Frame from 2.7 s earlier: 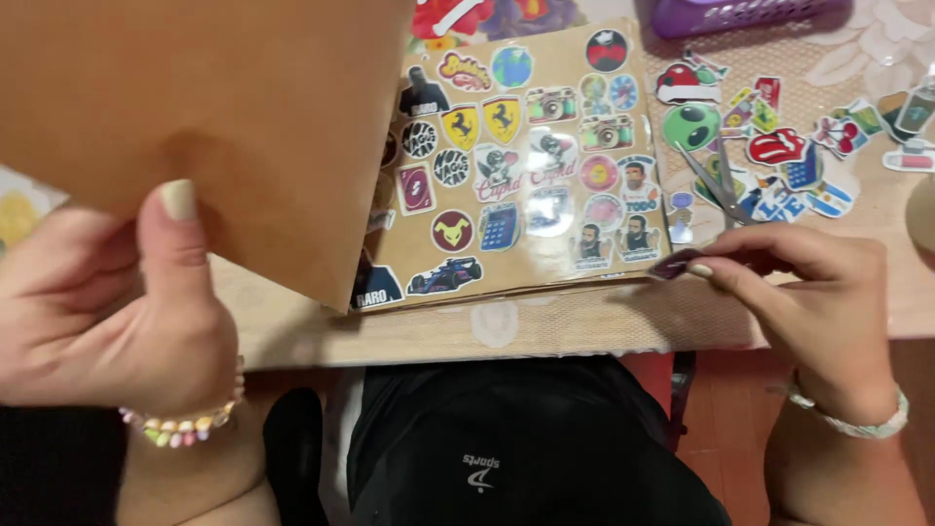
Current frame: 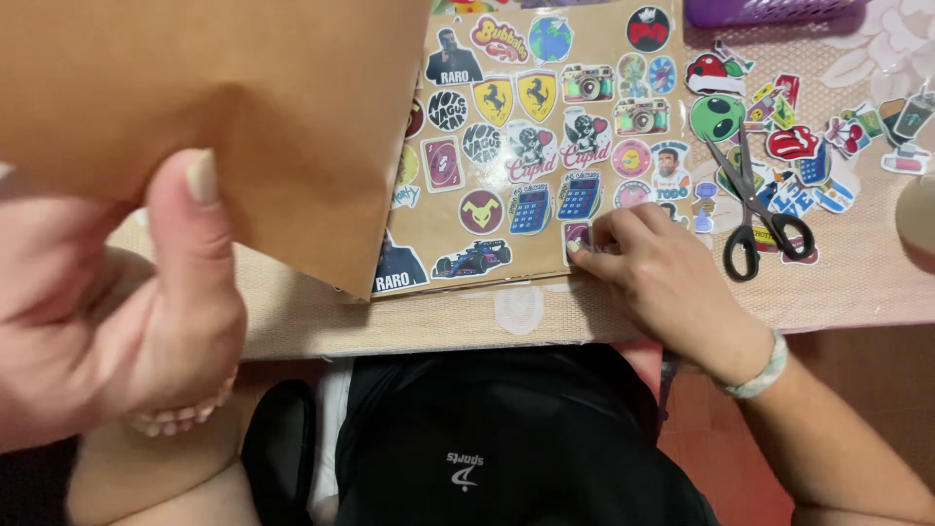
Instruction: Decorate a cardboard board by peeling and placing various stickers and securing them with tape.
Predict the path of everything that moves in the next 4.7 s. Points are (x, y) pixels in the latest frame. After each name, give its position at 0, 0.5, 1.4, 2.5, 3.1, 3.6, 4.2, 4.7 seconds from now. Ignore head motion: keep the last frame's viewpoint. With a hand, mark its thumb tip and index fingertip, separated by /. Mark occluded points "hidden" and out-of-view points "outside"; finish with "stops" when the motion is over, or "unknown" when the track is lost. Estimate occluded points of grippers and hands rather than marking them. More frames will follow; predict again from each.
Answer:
cardboard page covered with food stickers: (234, 102) (493, 74) (313, 79) (313, 86) (320, 76) (532, 160) (506, 162) (506, 162)
purple Uno card sticker: (577, 241) (595, 221) (563, 254) (548, 252) (542, 245) hidden hidden hidden
left hand: (198, 174)/(213, 120) (517, 190)/(580, 216) (282, 134)/(47, 115) (246, 113)/(304, 108) (305, 121)/(323, 121) (626, 276)/(683, 220) (503, 308)/(475, 201) (497, 232)/(492, 115)
right hand: (611, 272)/(573, 257) (679, 195)/(780, 207) (581, 230)/(576, 208) (560, 243)/(563, 218) (552, 283)/(552, 266) (677, 268)/(676, 248) (604, 221)/(654, 126) (521, 127)/(544, 25)

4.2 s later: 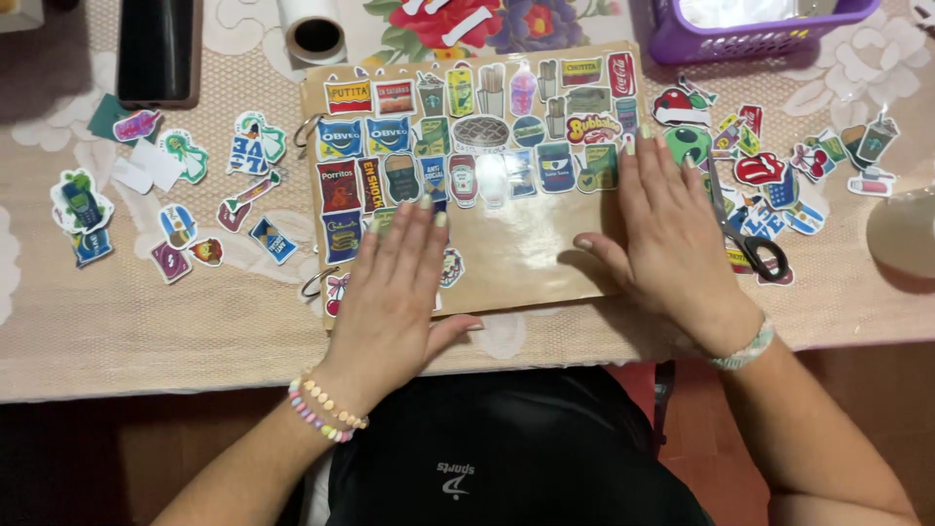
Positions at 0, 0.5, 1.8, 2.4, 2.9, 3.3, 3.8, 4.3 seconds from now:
roll of clear packing tape: (906, 237) (906, 237) (906, 237) (915, 222) (712, 184) (672, 188) (656, 187) (622, 192)
left hand: (484, 329)/(453, 227) (476, 256)/(470, 147) (451, 257)/(477, 169) (471, 254)/(486, 156) (607, 171)/(652, 116) (597, 191)/(635, 138) (571, 189)/(571, 187) (563, 164)/(576, 168)
right hand: (577, 244)/(621, 155) (497, 157)/(517, 65) (825, 209)/(889, 151) (890, 250)/(901, 249) (732, 248)/(698, 230) (681, 253)/(648, 242) (659, 255)/(626, 248) (635, 259)/(624, 249)

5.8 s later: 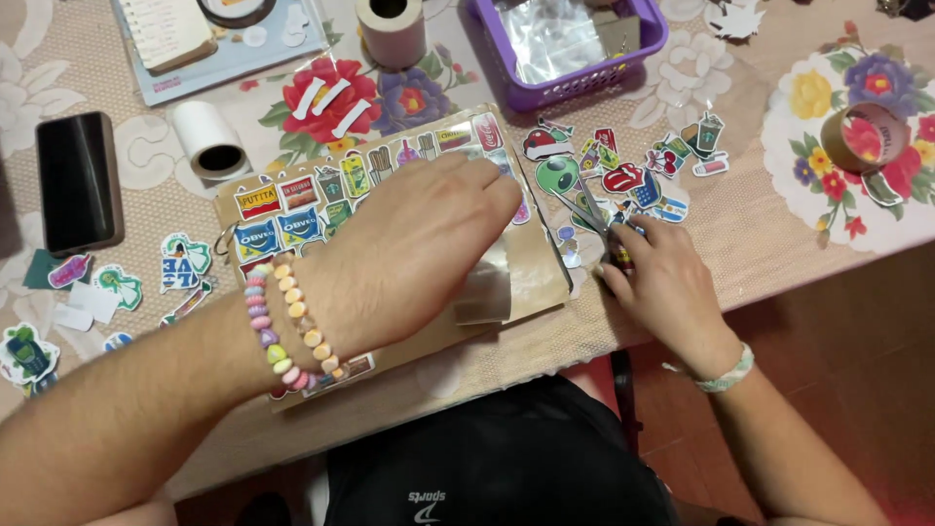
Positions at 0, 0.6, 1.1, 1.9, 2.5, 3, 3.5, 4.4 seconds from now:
roll of clear packing tape: (484, 285) (480, 257) (473, 259) (465, 262) (463, 261) (463, 257) (477, 252) (477, 252)
black-handled scissors: (605, 234) (606, 247) (621, 258) (557, 197) (551, 193) (547, 188) (550, 195) (575, 188)
left hand: (464, 230)/(486, 231) (474, 218)/(469, 214) (458, 183)/(467, 191) (462, 158)/(473, 168) (468, 150)/(478, 160) (469, 145)/(474, 155) (512, 51)/(496, 75) (522, 67)/(498, 73)
right hand: (597, 266)/(610, 229) (628, 281)/(620, 235) (631, 309)/(620, 256) (601, 220)/(570, 189) (597, 211)/(567, 183) (603, 211)/(566, 180) (605, 216)/(569, 196) (632, 214)/(587, 195)

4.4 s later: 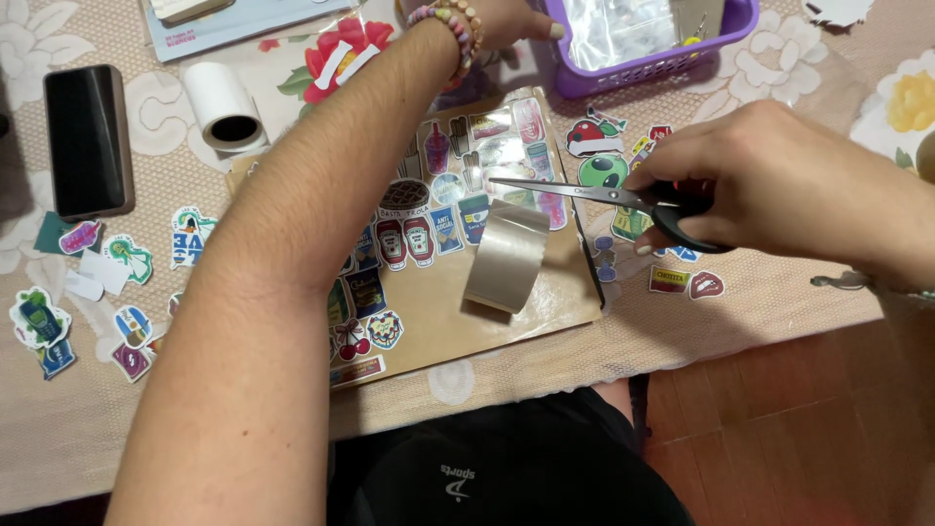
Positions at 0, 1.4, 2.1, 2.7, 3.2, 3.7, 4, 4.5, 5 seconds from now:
roll of clear packing tape: (505, 259) (499, 257) (502, 249) (500, 255) (500, 255) (500, 255) (493, 266) (513, 250) (527, 238)
black-handled scissors: (628, 199) (657, 242) (640, 227) (622, 235) (618, 240) (622, 242) (615, 251) (628, 255) (597, 250)
left hand: (571, 30)/(542, 35) (549, 181)/(542, 180) (554, 171)/(551, 167) unknown
right hand: (685, 223)/(635, 196) (664, 312)/(675, 254) (642, 290)/(651, 237) (634, 288)/(640, 241) (635, 287)/(623, 244) (658, 279)/(638, 242) (642, 297)/(646, 257) (683, 267)/(684, 265) (525, 289)/(580, 272)

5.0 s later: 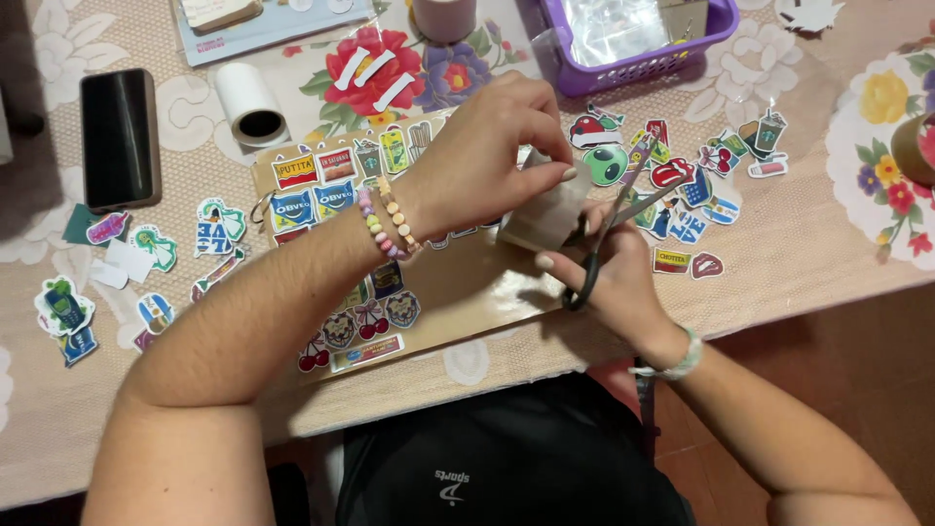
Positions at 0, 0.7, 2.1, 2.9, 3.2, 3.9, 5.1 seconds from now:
roll of clear packing tape: (545, 209) (532, 239) (524, 221) (525, 222) (533, 203) (534, 214) (530, 221)
black-handled scissors: (611, 219) (593, 212) (657, 175) (653, 159) (709, 141) (652, 202) (627, 217)
left hand: (570, 170)/(569, 171) (580, 164)/(553, 170) (572, 137)/(569, 133) (552, 147)/(606, 64) (560, 150)/(559, 111) (558, 148)/(584, 108) unknown
right hand: (544, 258)/(595, 241) (541, 235)/(576, 205) (670, 246)/(655, 181) (653, 207)/(674, 156) (690, 183)/(723, 141) (649, 270)/(682, 212) (629, 266)/(657, 230)

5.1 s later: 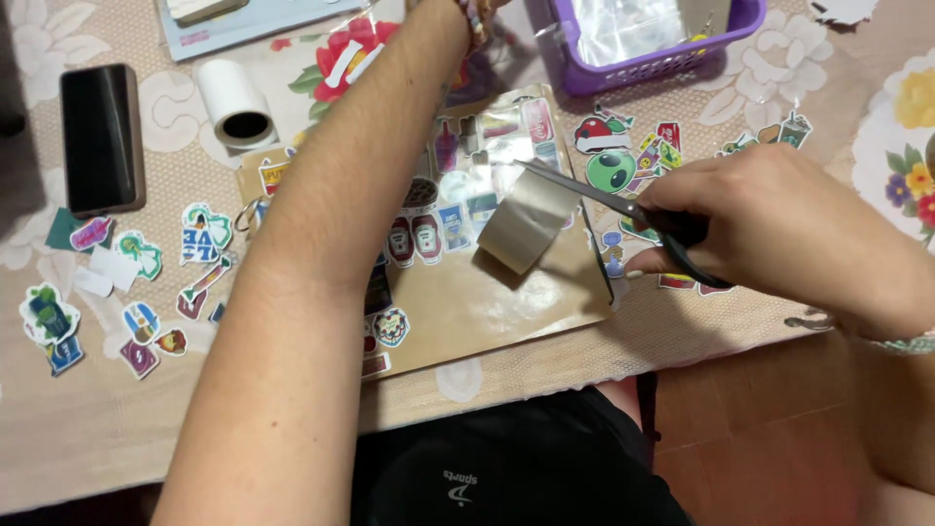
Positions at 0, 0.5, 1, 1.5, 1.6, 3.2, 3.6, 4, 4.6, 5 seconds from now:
roll of clear packing tape: (527, 219) (527, 219) (527, 219) (527, 219) (527, 219) (527, 219) (527, 219) (527, 219) (545, 214) (546, 216)
black-handled scissors: (637, 212) (626, 208) (629, 204) (633, 202) (629, 201) (635, 201) (636, 197) (635, 196) (653, 185) (657, 157)
tall beige paper roll: hidden hidden hidden hidden hidden (443, 17) outside outside outside outside
right hand: (637, 265)/(668, 227) (633, 260)/(670, 221) (633, 256)/(674, 216) (638, 254)/(676, 214) (637, 258)/(682, 216) (636, 251)/(684, 214) (640, 252)/(680, 212) (638, 252)/(665, 206) (664, 226)/(696, 192) (730, 133)/(734, 175)

